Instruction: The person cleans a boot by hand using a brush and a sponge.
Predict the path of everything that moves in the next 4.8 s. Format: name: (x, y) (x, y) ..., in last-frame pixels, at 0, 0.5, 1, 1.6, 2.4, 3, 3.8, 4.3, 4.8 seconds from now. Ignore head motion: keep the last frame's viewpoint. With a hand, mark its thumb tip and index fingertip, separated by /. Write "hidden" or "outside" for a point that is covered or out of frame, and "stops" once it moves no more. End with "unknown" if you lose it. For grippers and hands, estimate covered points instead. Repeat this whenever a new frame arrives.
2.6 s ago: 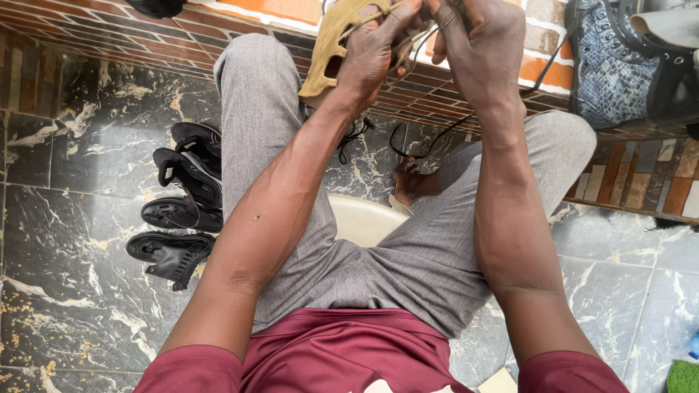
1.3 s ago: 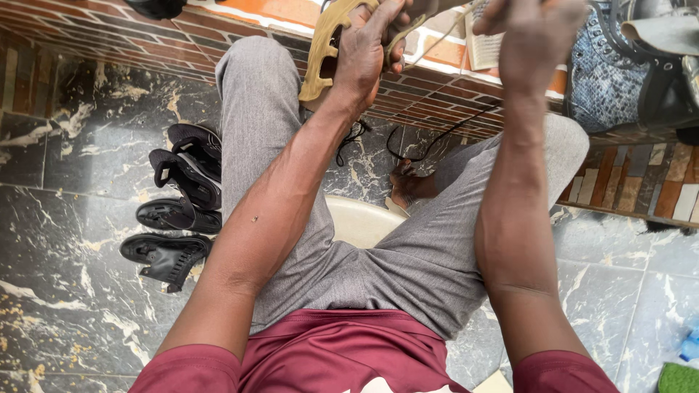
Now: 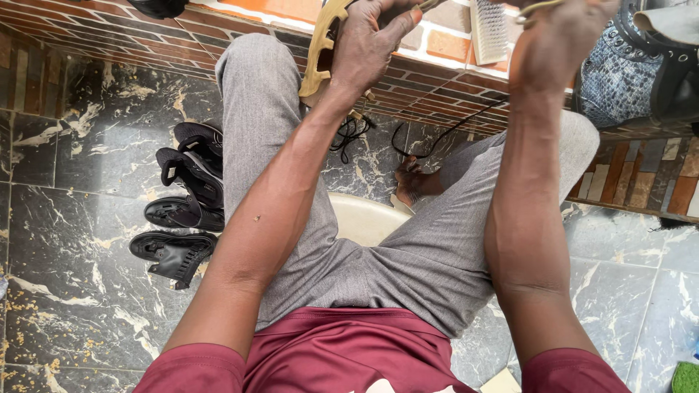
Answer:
tan shoelace: (535, 9) (442, 31) (455, 18) (439, 25) (424, 30) (507, 12) (473, 14) (424, 23) (493, 10)
left hand: (416, 16)/(420, 3) (415, 18)/(416, 1) (420, 21)/(424, 3) (414, 13)/outside (411, 13)/(413, 0) (409, 16)/(411, 11) (407, 8)/(410, 1) (408, 9)/outside (406, 8)/(407, 10)
right hand: outside (430, 12)/(426, 22) (440, 4)/(448, 7) (428, 11)/(428, 16) (441, 19)/(438, 20) outside outside (452, 20)/(440, 17) outside

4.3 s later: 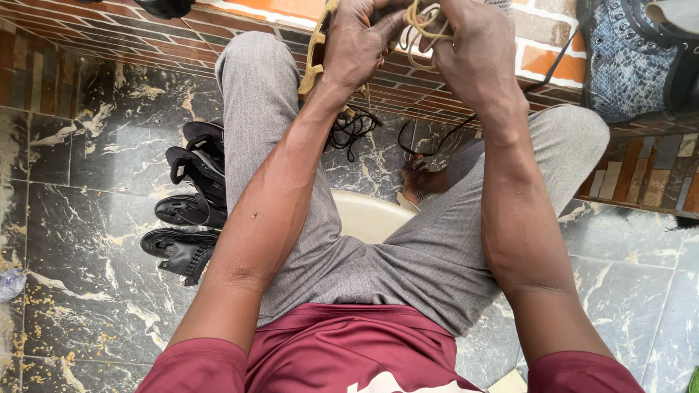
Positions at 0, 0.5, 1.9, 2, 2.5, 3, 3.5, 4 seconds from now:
tan suede heeled boot: (319, 44) (317, 48) (312, 48) (312, 48) (309, 55) (359, 43) (368, 39) (373, 54)
tan shoelace: (424, 26) (491, 12) (416, 33) (413, 33) (480, 28) (431, 21) (407, 22) hidden
left hand: (407, 13)/(412, 0) (405, 11)/(406, 14) (397, 12)/(398, 29) (396, 12)/(398, 26) (381, 8)/(379, 32) (370, 6)/(367, 31) (365, 3)/(378, 19) outside
right hand: (451, 23)/(439, 20) outside/(487, 1) (439, 15)/(429, 22) (436, 18)/(426, 22) (522, 5)/(497, 11) (475, 11)/(472, 14) (417, 15)/outside (411, 16)/(413, 19)

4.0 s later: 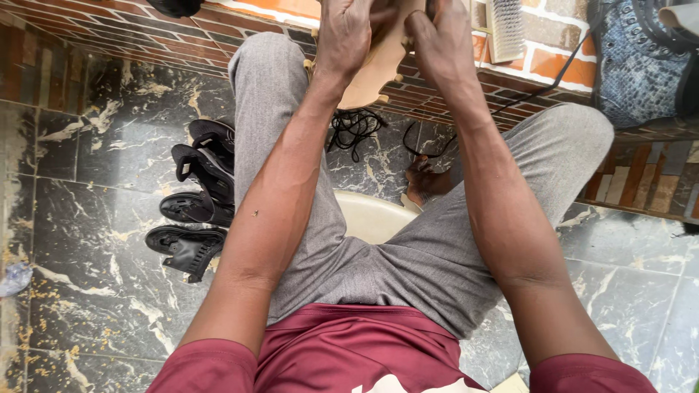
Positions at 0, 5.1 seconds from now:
tan suede heeled boot: (380, 52) (427, 43)
right hand: (419, 14)/(421, 17) (421, 61)/(464, 21)

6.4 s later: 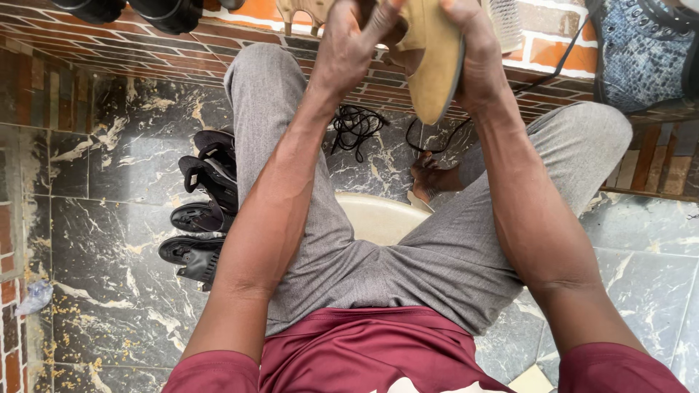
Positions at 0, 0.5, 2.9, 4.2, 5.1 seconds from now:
tan suede heeled boot: (433, 49) (374, 49) (384, 51) (381, 40) (369, 65)
white scrubbing brush: (506, 24) (506, 24) hidden (398, 75) (436, 41)
left hand: (391, 9)/(392, 20) outside/(358, 16) outside/(363, 37) (350, 8)/(371, 43) (331, 4)/(349, 49)
right hand: (451, 6)/outside (493, 13)/outside unknown

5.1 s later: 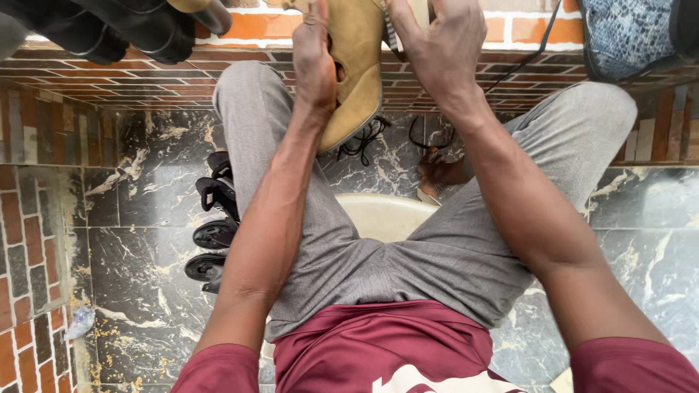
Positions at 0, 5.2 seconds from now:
tan suede heeled boot: (355, 57) (375, 48)
left hand: (311, 5)/(335, 44) (374, 77)/(380, 58)

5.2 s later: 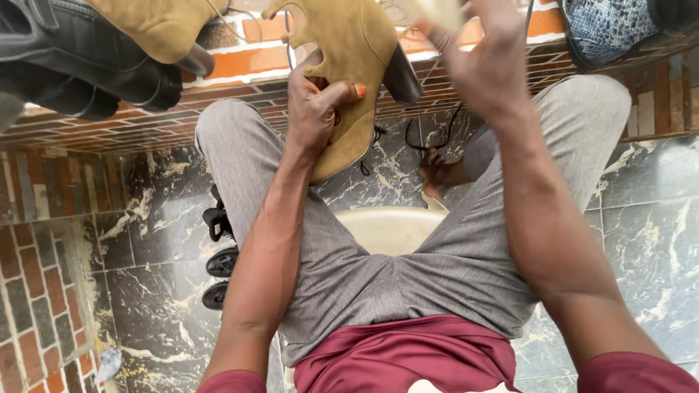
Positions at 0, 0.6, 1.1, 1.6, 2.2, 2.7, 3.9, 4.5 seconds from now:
tan suede heeled boot: (349, 60) (339, 50) (311, 57) (321, 43) (294, 39) (281, 50) (273, 76) (253, 77)
white scrubbing brush: hidden (437, 13) (396, 39) (408, 46) (410, 39) (411, 14) (423, 39) (431, 15)
left hand: (352, 90)/(356, 69) (346, 73)/(336, 54) (303, 46)/(305, 42) (314, 56)/(328, 56) (338, 46)/(364, 77) (304, 24)/(351, 17) (298, 59)/(297, 37) (292, 50)/(300, 40)

